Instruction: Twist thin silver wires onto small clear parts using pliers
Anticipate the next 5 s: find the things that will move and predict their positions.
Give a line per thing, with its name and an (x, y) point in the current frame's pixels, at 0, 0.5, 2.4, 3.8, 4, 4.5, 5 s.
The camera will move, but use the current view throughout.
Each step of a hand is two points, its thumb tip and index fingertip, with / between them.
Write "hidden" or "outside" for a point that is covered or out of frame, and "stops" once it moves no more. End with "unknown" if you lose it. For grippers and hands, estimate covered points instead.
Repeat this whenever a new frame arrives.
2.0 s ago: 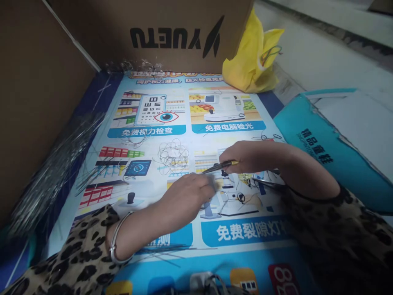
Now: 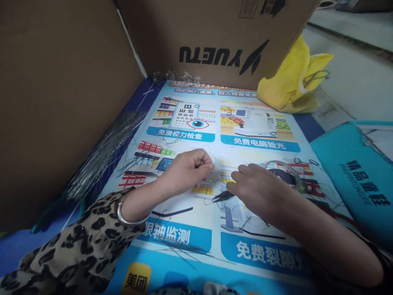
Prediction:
yellow-handled needle-nose pliers: (228, 194) (245, 161) hidden (242, 166) (242, 165) (244, 159) (238, 188)
small clear part with thin silver wire: (214, 170) (213, 164) (223, 175) (226, 175) (225, 173) (224, 169) (223, 183)
left hand: (212, 166)/(209, 170) (211, 167)/(209, 170) (221, 173)/(220, 179) (225, 170)/(222, 180) (226, 174)/(218, 175) (221, 173)/(218, 173) (222, 179)/(222, 180)
right hand: (240, 189)/(238, 195) (242, 166)/(244, 173) unknown

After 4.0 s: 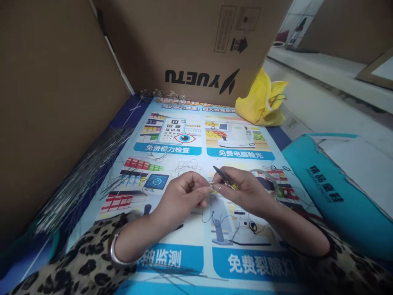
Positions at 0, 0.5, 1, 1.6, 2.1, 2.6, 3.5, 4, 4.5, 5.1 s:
yellow-handled needle-nose pliers: (226, 178) (227, 172) (224, 200) (227, 200) (224, 176) (209, 190) (210, 195) (215, 182) (222, 177) (217, 185)
small clear part with thin silver wire: (211, 186) (211, 183) (210, 197) (215, 203) (204, 183) (196, 172) (196, 180) (202, 184) (205, 186) (203, 191)
left hand: (212, 188)/(205, 189) (208, 186)/(205, 187) (209, 193)/(209, 194) (215, 204)/(212, 210) (199, 181)/(199, 186) (192, 172)/(194, 174) (195, 177)/(198, 180) (199, 183)/(203, 183) (205, 188)/(209, 178) (202, 184)/(201, 192)
right hand: (216, 186)/(218, 187) (217, 181)/(216, 181) (217, 207)/(215, 209) (220, 213)/(215, 211) (215, 187)/(217, 196) (206, 191)/(206, 207) (211, 194)/(212, 220) (210, 188)/(210, 202) (211, 184)/(212, 194) (206, 193)/(208, 201)

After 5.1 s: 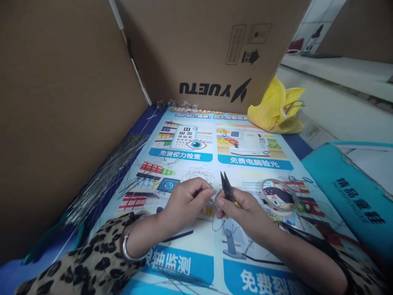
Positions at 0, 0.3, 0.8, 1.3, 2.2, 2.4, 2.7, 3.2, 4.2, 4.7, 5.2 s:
yellow-handled needle-nose pliers: (228, 192) (227, 194) (220, 191) (215, 197) (217, 195) (216, 196) (217, 196) (217, 197) stops
small clear part with thin silver wire: (214, 197) (214, 197) (206, 176) (204, 179) (208, 180) (205, 181) (207, 179) (208, 180) (207, 181) (205, 183) (202, 187)
left hand: (213, 190)/(211, 197) (212, 190)/(211, 197) (203, 175)/(203, 182) (202, 176)/(202, 182) (203, 181)/(203, 183) (204, 178)/(201, 176) (206, 178)/(201, 175) (204, 181)/(202, 178) (202, 184)/(204, 181) (204, 182)/(200, 178) (203, 187)/(199, 180)
right hand: (216, 199)/(219, 208) (218, 202)/(220, 210) (219, 195)/(217, 210) (215, 198)/(214, 216) (214, 199)/(220, 219) (214, 199)/(221, 217) (216, 199)/(221, 218) (215, 202)/(216, 220) (214, 200)/(221, 217) (214, 202)/(224, 215) (214, 204)/(228, 216)

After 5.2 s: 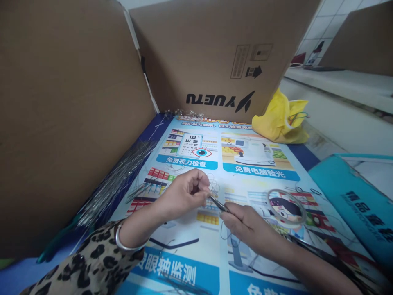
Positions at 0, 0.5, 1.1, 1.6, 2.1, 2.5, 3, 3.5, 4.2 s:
yellow-handled needle-nose pliers: (223, 208) (224, 211) (227, 201) (227, 199) (224, 203) stops
small clear part with thin silver wire: (209, 194) (210, 199) (213, 187) stops
left hand: (210, 195)/(207, 187) (213, 199)/(207, 190) (211, 185)/(214, 186) (209, 186)/(210, 188) (208, 187)/(211, 188) (209, 187)/(210, 187) (207, 188)/(210, 186) (208, 189)/(211, 187) (210, 190)/(213, 187)
right hand: (220, 212)/(234, 225) (222, 214)/(232, 225) (226, 207)/(234, 222) (228, 205)/(234, 220) (221, 208)/(232, 221) stops

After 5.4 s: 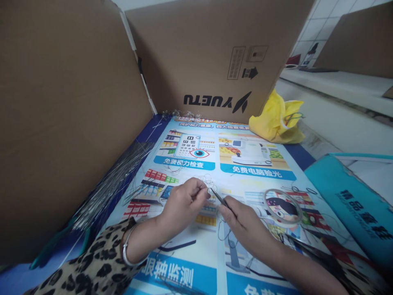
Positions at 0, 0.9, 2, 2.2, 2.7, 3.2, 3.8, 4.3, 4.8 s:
left hand: (204, 191)/(206, 193) (203, 194)/(205, 204) (206, 192)/(209, 200) (207, 191)/(210, 201) (204, 192)/(206, 199) (198, 194)/(203, 198) (208, 190)/(213, 195) (205, 189)/(208, 191) (205, 189)/(207, 192)
right hand: (220, 206)/(227, 217) (219, 208)/(232, 221) (219, 207)/(226, 219) (219, 206)/(224, 216) (222, 206)/(226, 209) (223, 210)/(231, 219) (221, 213)/(234, 225) (221, 212)/(229, 225) (222, 208)/(228, 223)

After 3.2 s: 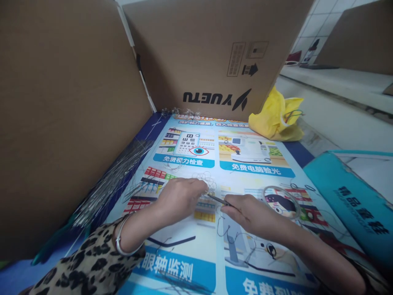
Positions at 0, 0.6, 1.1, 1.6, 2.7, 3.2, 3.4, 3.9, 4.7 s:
small clear part with thin silver wire: (207, 192) (208, 194) (207, 189) (208, 186) stops
left hand: (197, 191)/(202, 195) (207, 187)/(212, 192) (204, 186)/(207, 188) (204, 186)/(206, 189) (206, 187)/(209, 186) (205, 188)/(209, 188) (204, 187)/(210, 189) (204, 188)/(208, 185) (203, 189)/(207, 187)

